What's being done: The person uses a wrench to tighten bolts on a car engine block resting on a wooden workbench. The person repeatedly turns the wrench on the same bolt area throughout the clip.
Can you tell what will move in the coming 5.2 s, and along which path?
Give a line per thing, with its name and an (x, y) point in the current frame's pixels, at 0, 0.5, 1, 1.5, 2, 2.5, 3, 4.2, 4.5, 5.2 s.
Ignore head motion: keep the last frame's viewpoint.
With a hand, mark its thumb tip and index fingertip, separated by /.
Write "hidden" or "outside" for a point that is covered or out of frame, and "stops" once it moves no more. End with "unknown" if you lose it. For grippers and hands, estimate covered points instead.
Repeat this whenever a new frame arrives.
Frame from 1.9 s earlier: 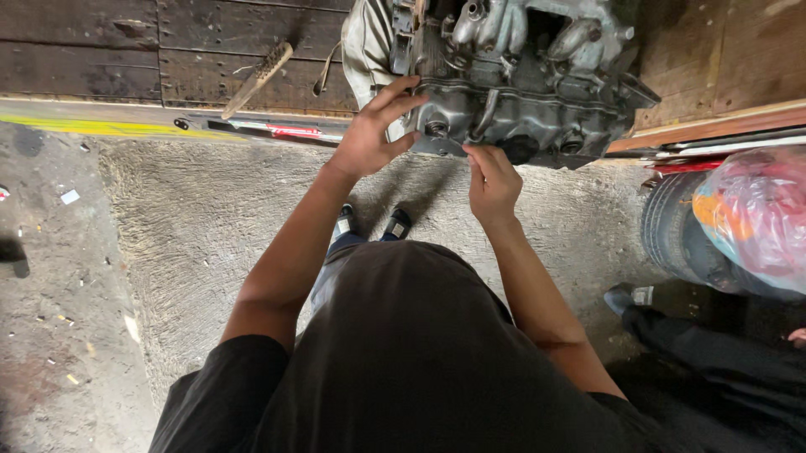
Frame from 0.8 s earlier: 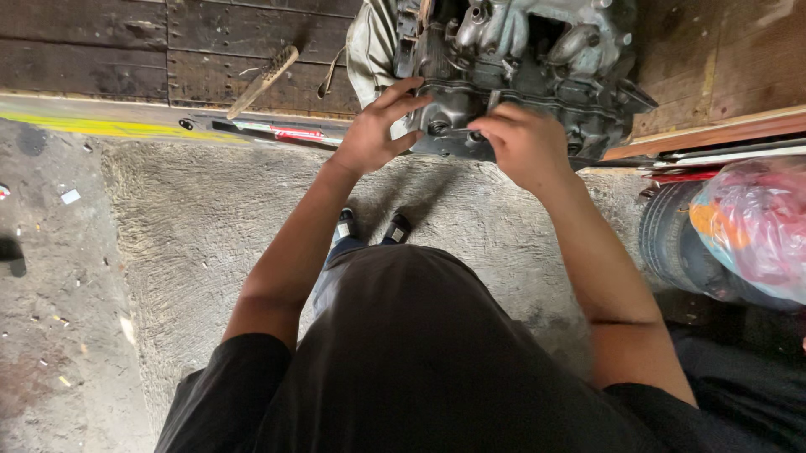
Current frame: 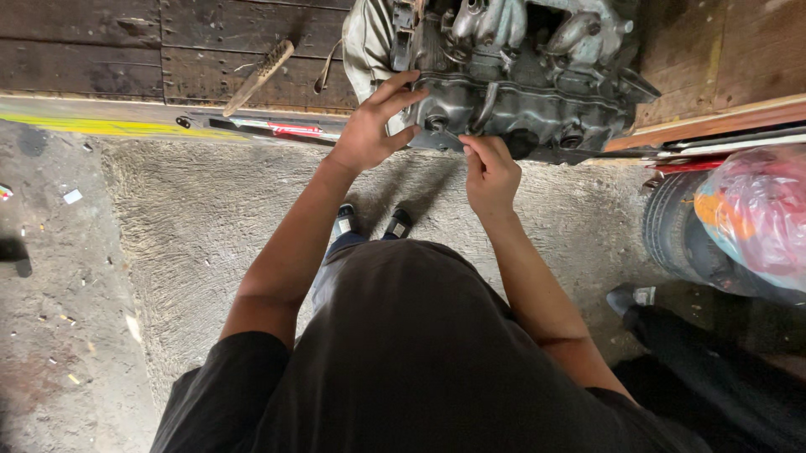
metal wrench: (458, 137) (456, 119) (459, 108) (468, 136) (468, 134) (465, 136) (458, 119) (466, 140) (468, 137) (446, 113)
right hand: (467, 146)/(464, 136) (477, 124)/(462, 120) (479, 115)/(468, 110) (474, 147)/(476, 134) (477, 143)/(476, 134) (471, 142)/(470, 136) (477, 121)/(462, 117) (470, 149)/(472, 141) (478, 141)/(475, 137) (467, 111)/(460, 114)

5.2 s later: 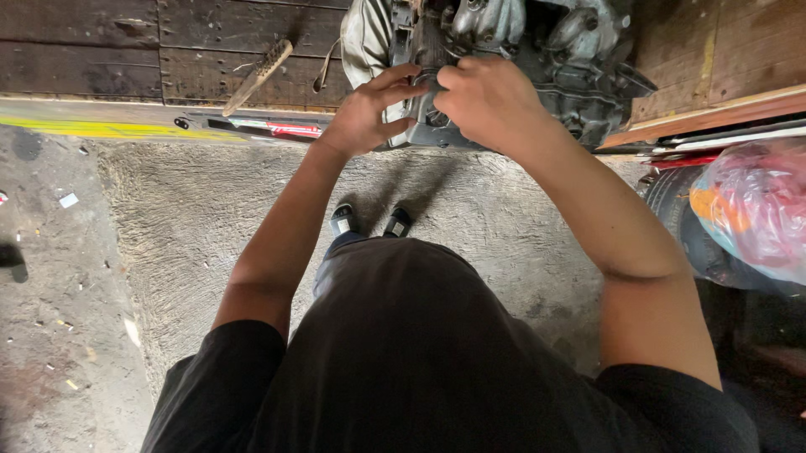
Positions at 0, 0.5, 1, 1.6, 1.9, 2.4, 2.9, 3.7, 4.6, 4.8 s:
metal wrench: (443, 107) (468, 126) (465, 120) (449, 107) (473, 122) (461, 141) (465, 138) (457, 113) (468, 139) (468, 136)
right hand: (463, 105)/(457, 108) (476, 133)/(475, 127) (480, 123)/(472, 119) (465, 107)/(458, 105) (481, 130)/(482, 119) (459, 147)/(463, 136) (466, 146)/(469, 137) (482, 117)/(467, 114) (472, 148)/(472, 139) (470, 146)/(470, 137)

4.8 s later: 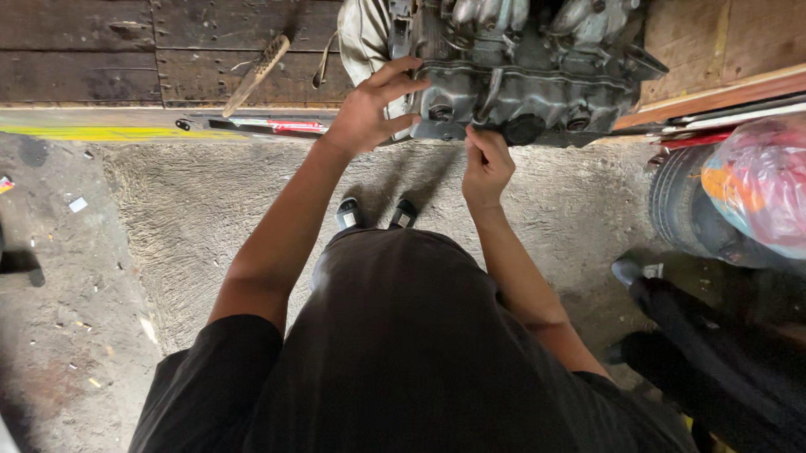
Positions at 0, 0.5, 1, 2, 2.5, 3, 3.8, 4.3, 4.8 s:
metal wrench: (466, 128) (465, 116) (443, 105) (460, 128) (461, 116) (459, 92) (485, 116) (462, 132) (463, 130)
right hand: (469, 138)/(469, 129) (486, 122)/(471, 114) (466, 106)/(459, 107) (463, 139)/(463, 128) (476, 122)/(465, 115) (481, 99)/(467, 89) (490, 128)/(485, 103) (462, 138)/(462, 127) (463, 141)/(464, 131)

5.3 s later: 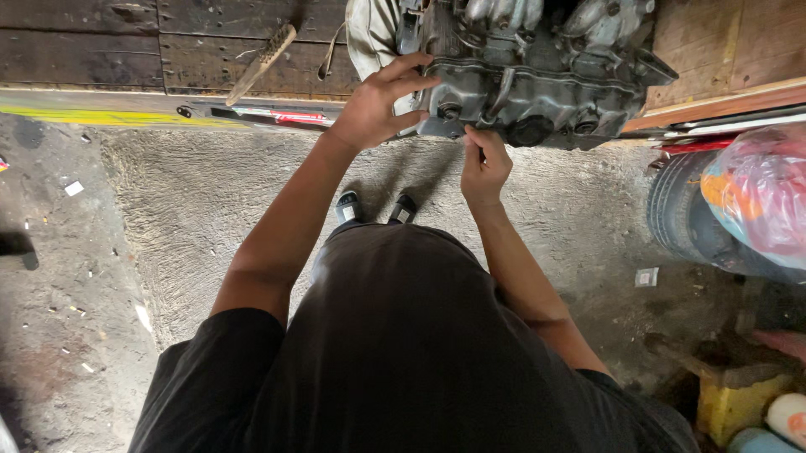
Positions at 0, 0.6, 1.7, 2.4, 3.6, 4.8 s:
metal wrench: (469, 130) (468, 111) (453, 134) (453, 136) (455, 135) (466, 135)
left hand: (425, 116)/(439, 82) (426, 117)/(440, 82) (426, 118)/(438, 82) (429, 121)/(441, 86) (426, 130)/(434, 88) (423, 134)/(429, 91)
right hand: (467, 137)/(467, 130) (490, 116)/(473, 113) (451, 149)/(455, 137) (449, 149)/(456, 136) (455, 151)/(459, 137) (466, 142)/(465, 134)

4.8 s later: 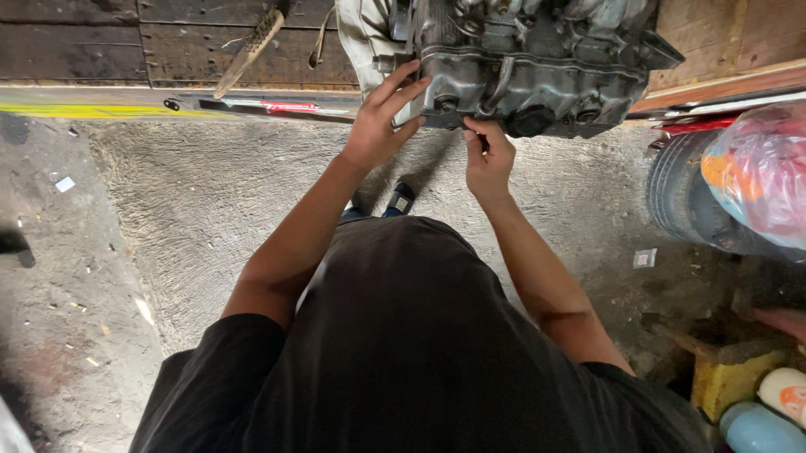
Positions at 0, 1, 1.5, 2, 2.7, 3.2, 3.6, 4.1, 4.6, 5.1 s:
metal wrench: (467, 123) (465, 85) (462, 129) (456, 128) (456, 102) (478, 125) (459, 130) (451, 128) (460, 126) (464, 99)
left hand: (422, 124)/(428, 79) (417, 105)/(427, 70) (422, 109)/(431, 71) (422, 109)/(432, 71) (425, 112)/(433, 72) (421, 111)/(431, 74) (420, 111)/(430, 72) (422, 111)/(431, 74) (421, 111)/(432, 72) (423, 103)/(433, 70)
right hand: (466, 130)/(466, 122) (487, 91)/(476, 86) (464, 141)/(466, 129) (453, 137)/(457, 125) (480, 108)/(469, 104) (479, 133)/(478, 119) (459, 142)/(461, 129) (451, 140)/(453, 128) (463, 137)/(463, 126) (486, 105)/(468, 98)

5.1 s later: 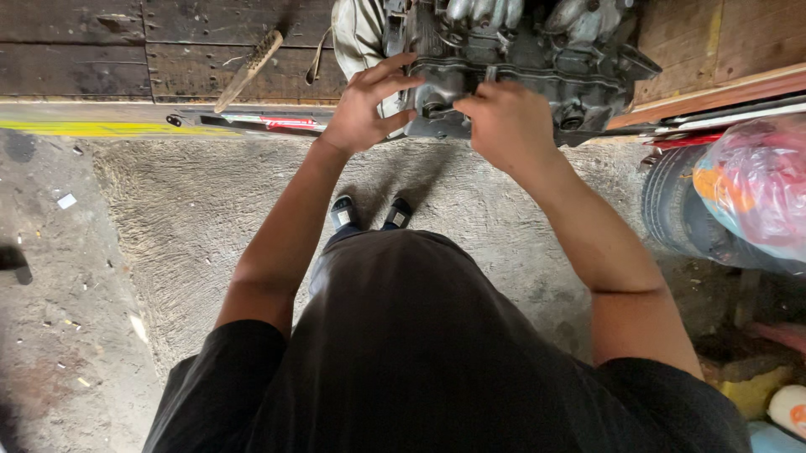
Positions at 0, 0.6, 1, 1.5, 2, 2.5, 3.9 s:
metal wrench: (453, 108) (475, 118) (453, 135) (454, 135) (457, 126) (448, 99) (455, 137)
right hand: (474, 113)/(457, 108) (478, 119)/(477, 106) (459, 147)/(458, 136) (457, 148)/(457, 138) (472, 138)/(465, 128) (471, 104)/(458, 99) (460, 143)/(459, 132)

